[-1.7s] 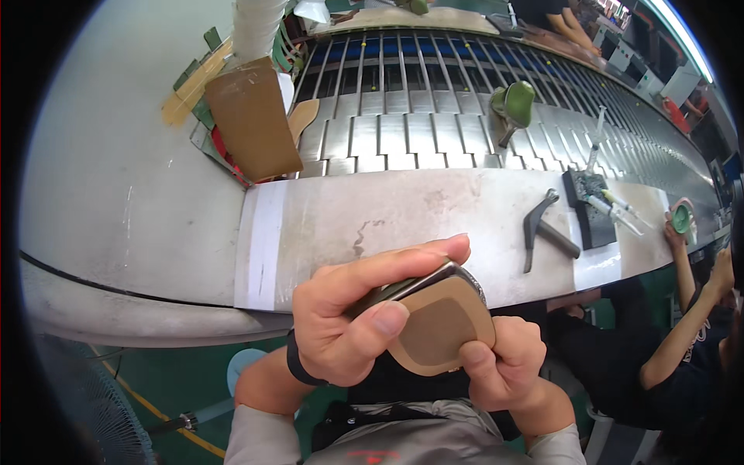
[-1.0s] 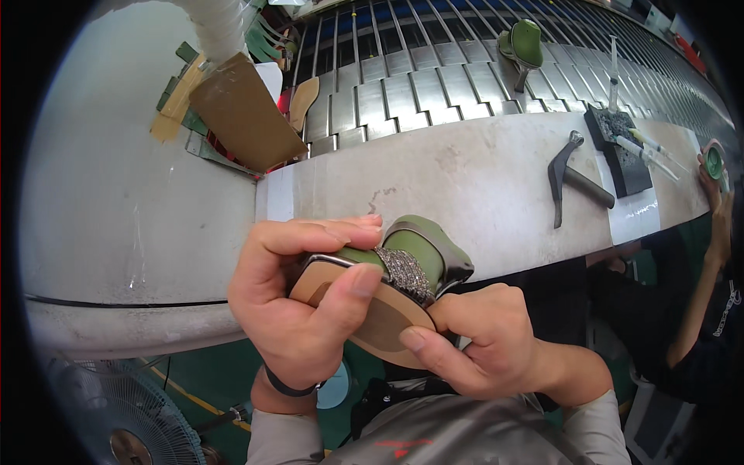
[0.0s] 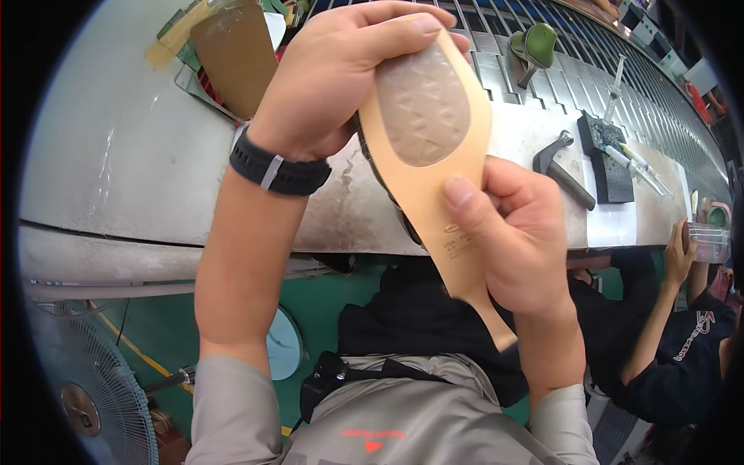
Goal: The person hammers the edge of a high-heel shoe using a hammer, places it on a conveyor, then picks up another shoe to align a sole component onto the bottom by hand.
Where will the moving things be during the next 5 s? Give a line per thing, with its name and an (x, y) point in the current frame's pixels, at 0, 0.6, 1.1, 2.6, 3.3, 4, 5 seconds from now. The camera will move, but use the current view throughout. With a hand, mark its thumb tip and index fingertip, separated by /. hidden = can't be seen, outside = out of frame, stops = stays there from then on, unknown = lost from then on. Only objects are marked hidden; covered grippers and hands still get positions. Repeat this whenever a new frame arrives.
green and silver high-heel shoe with tan sole: (430, 169) (364, 149) (376, 144) (421, 190) (414, 191) (428, 195) (431, 199)
left hand: (432, 16)/(454, 29) (304, 43)/(346, 24) (317, 34)/(362, 17) (378, 99)/(452, 138) (440, 111)/(447, 131) (450, 97)/(456, 113) (460, 101)/(451, 117)
right hand: (447, 176)/(422, 185) (376, 189)/(390, 207) (393, 186)/(396, 209) (446, 197)/(450, 166) (432, 166)/(437, 146) (450, 131)/(459, 117) (435, 169)/(444, 144)

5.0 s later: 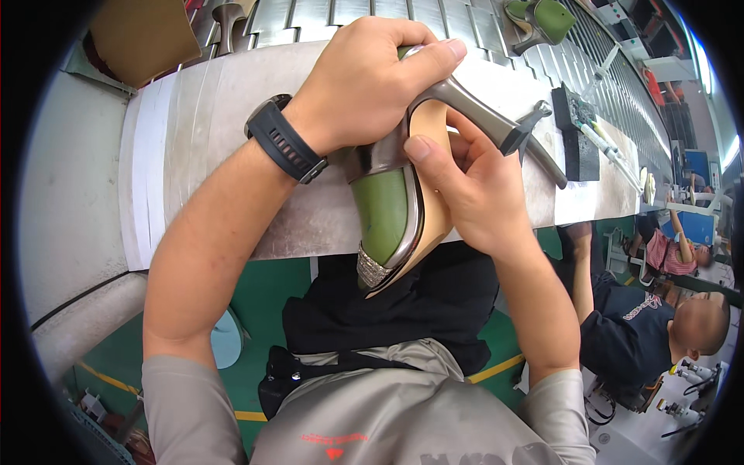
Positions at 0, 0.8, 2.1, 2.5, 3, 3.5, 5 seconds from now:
green and silver high-heel shoe with tan sole: (401, 177) (367, 153) (384, 189) (396, 181) (400, 163) (415, 163) (444, 167)
dark cobbler's hammer: (532, 139) (532, 139) (532, 139) (532, 139) (532, 139) (532, 139) (563, 145)
left hand: (458, 51)/(431, 69) (349, 170)/(318, 101) (368, 239)/(386, 150) (370, 237)/(402, 161) (384, 254)/(408, 162) (397, 189)/(431, 111) (425, 201)/(469, 112)
right hand: (414, 140)/(417, 102) (416, 160)/(435, 101) (394, 209)/(406, 130) (395, 217)/(409, 140) (408, 202)/(410, 141) (438, 188)/(451, 117) (524, 134)/(512, 114)

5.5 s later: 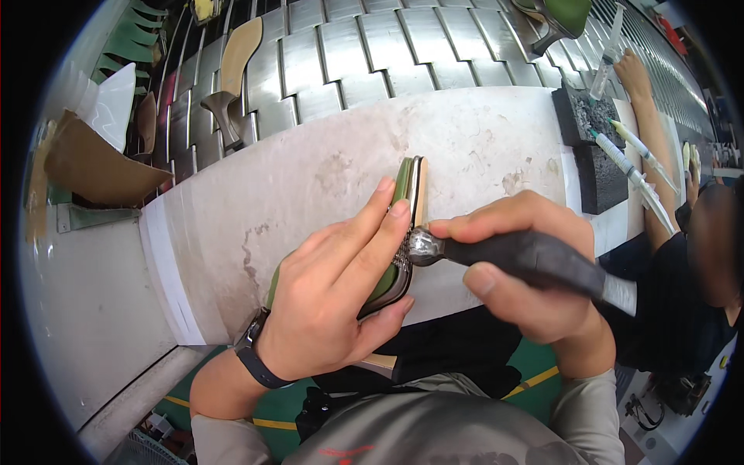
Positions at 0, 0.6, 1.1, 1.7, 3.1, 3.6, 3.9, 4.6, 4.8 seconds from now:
green and silver high-heel shoe with tan sole: (389, 279) (393, 273) (361, 276) (359, 277) (358, 281) (352, 281) (352, 279) (358, 271) (369, 269)
dark cobbler's hammer: (523, 258) (490, 350) (444, 381) (386, 391) (372, 406) (376, 390) (357, 396) (499, 331) (490, 327)
left hand: (391, 294)/(406, 199) (389, 295)/(407, 198) (369, 310)/(361, 216) (344, 294)/(343, 234) (326, 277)/(337, 238) (324, 277)/(332, 238) (330, 282)/(336, 240) (384, 303)/(353, 188) (385, 292)/(361, 183)
right hand: (467, 268)/(463, 230) (437, 332)/(442, 297) (405, 348)/(414, 331) (368, 376)/(365, 355) (371, 389)/(362, 383) (363, 363)/(364, 353) (356, 366)/(356, 356) (469, 311)/(480, 267) (473, 315)/(486, 269)

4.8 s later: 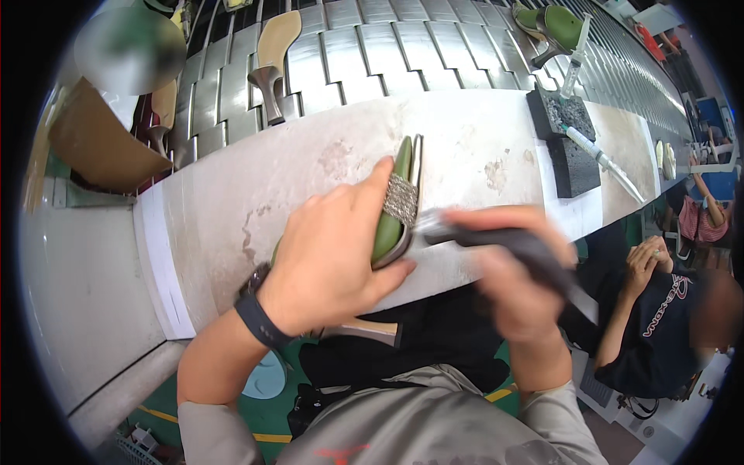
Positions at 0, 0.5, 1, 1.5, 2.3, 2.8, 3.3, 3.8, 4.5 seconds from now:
green and silver high-heel shoe with tan sole: (387, 232) (374, 209) (431, 295) (317, 332) (300, 262) (295, 265) (298, 266) (297, 266) (294, 285)
dark cobbler's hammer: (514, 246) (490, 132) (583, 458) (649, 394) (467, 317) (464, 329) (441, 388) (455, 410) (431, 334)
left hand: (400, 257)/(383, 154) (386, 248)/(364, 133) (476, 302)/(515, 171) (453, 342)/(494, 311) (380, 324)/(330, 314) (350, 324)/(343, 315) (355, 326)/(339, 316) (375, 323)/(329, 314) (361, 347)/(328, 335)
right hand: (494, 247)/(501, 207) (449, 119)/(444, 110) outside/(597, 419) (575, 464)/(596, 348) (435, 334)/(427, 294) (410, 354)/(393, 319) (393, 395)/(390, 366) (436, 430)/(444, 382) (407, 346)/(402, 289)

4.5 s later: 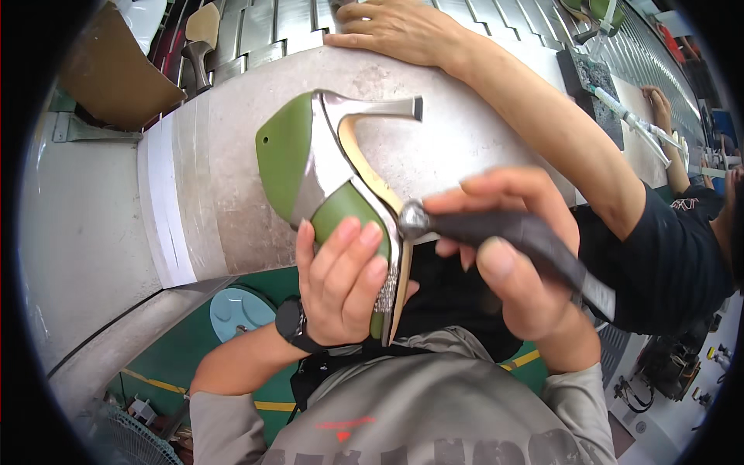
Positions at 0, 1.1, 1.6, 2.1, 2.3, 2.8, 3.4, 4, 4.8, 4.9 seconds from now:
green and silver high-heel shoe with tan sole: (339, 198) (331, 198) (341, 208) (335, 210) (330, 211) (327, 216) (321, 213) (319, 223) (288, 205) (290, 203)
dark cobbler's hammer: (506, 235) (437, 139) (450, 152) (437, 138) (530, 133) (420, 149) (401, 112) (393, 134) (491, 128) (491, 124)
left hand: (402, 276)/(378, 250) (358, 264)/(362, 241) (336, 249)/(340, 163) (316, 127)/(334, 95) (314, 131)/(330, 98) (313, 134)/(330, 101) (305, 138)/(323, 103) (302, 141)/(315, 107) (297, 305)/(257, 274) (289, 301)/(257, 271)
right hand: (485, 245)/(473, 190) (398, 114)/(392, 121) (421, 136)/(407, 127) (460, 92)/(435, 99) (554, 93)/(557, 69) (514, 97)/(451, 94) (393, 36)/(372, 79) (333, 112)/(351, 140) (504, 155)/(503, 120) (503, 154)/(503, 120)

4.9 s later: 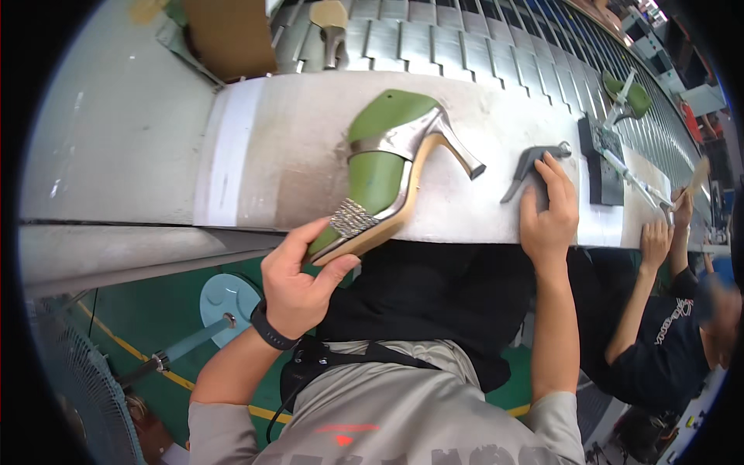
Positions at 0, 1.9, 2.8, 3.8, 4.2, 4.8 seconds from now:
green and silver high-heel shoe with tan sole: (387, 169) (399, 286) stops
dark cobbler's hammer: (531, 163) (533, 170) (533, 170) (499, 326) (493, 322) (486, 333)
left hand: (353, 253)/(331, 218) (439, 267)/(431, 240) (439, 269)/(431, 243) (437, 272)/(431, 245) (438, 273)/(433, 247) (438, 273)/(433, 251)
right hand: (537, 186)/(541, 160) (432, 286)/(445, 282) (428, 290)/(446, 285) (458, 350)/(474, 296) (457, 351)/(474, 300) (444, 353)/(462, 303)

